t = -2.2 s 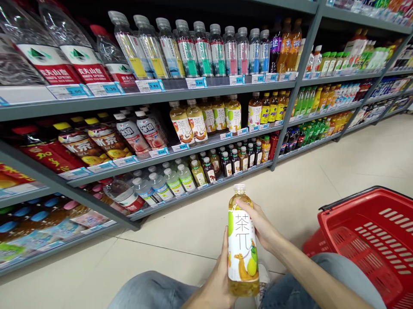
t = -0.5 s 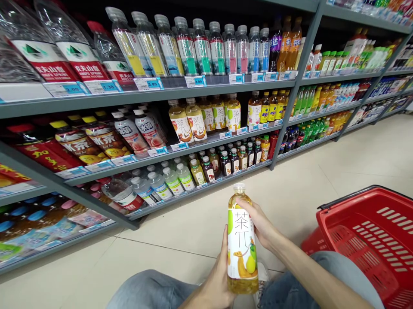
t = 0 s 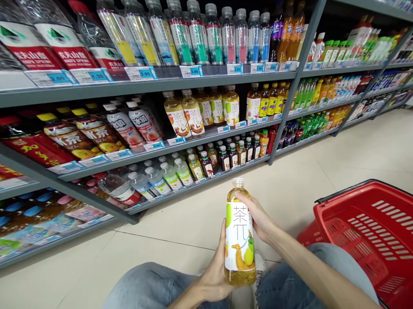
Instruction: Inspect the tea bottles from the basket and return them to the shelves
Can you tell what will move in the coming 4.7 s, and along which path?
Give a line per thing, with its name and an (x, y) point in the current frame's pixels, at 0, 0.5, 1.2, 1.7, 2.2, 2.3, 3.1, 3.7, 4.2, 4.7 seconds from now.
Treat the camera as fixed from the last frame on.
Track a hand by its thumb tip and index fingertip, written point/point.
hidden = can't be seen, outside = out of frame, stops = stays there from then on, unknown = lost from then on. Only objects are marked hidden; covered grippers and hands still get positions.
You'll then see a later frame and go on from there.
Cha Pi tea bottle with white and green pear label: (239, 234) (233, 228) (237, 213) (242, 222) (244, 223) (245, 222) (241, 220) (244, 221) (247, 229) (248, 243)
left hand: (245, 282)/(235, 224) (215, 281)/(233, 226) (236, 251)/(221, 221) (218, 237)/(246, 268) (220, 236)/(246, 268) (220, 236)/(245, 269) (222, 243)/(233, 237) (235, 252)/(219, 224) (236, 274)/(246, 282) outside
right hand: (236, 193)/(233, 199) (250, 182)/(237, 189) (255, 176)/(249, 175) (253, 184)/(249, 183) (253, 185)/(248, 184) (253, 185)/(249, 184) (251, 185)/(253, 183) (258, 184)/(262, 189) (249, 190)/(253, 194) (246, 212)/(238, 205)

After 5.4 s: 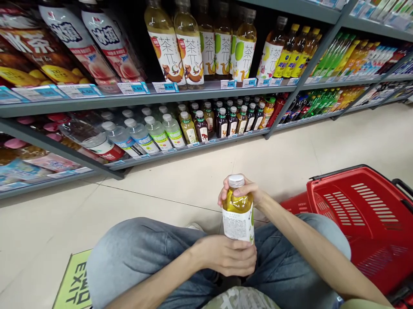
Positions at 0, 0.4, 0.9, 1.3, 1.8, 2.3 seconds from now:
Cha Pi tea bottle with white and green pear label: (238, 217) (240, 214) (237, 196) (233, 185) (232, 186) (218, 193)
left hand: (246, 271)/(269, 277) (242, 268)/(263, 282) (221, 229)/(225, 237) (216, 195)/(214, 187) (220, 198)/(216, 187) (207, 210)/(208, 198)
right hand: (236, 196)/(227, 188) (234, 185)/(228, 180) (259, 156)/(253, 152) (257, 154)/(259, 151) (255, 153)/(256, 153) (235, 168)/(229, 175)

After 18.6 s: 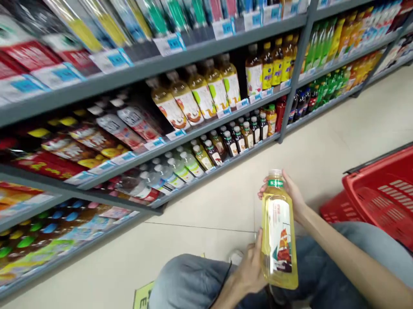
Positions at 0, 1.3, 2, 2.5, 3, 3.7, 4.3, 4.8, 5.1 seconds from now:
pale yellow tea bottle with green neck band: (279, 232) (279, 230) (278, 228) (274, 220) (272, 218) (275, 234) stops
left hand: (273, 274)/(262, 233) (273, 262)/(257, 230) (272, 258)/(261, 225) (279, 260)/(265, 224) (278, 260)/(272, 226) (277, 269)/(280, 239) (276, 269)/(279, 238) (276, 269)/(277, 239) (273, 258)/(277, 242)
right hand: (281, 169)/(266, 181) (277, 171)/(265, 184) (276, 173)/(266, 183) (279, 178)/(273, 181) (272, 180)/(269, 185) (262, 191)/(263, 194) stops

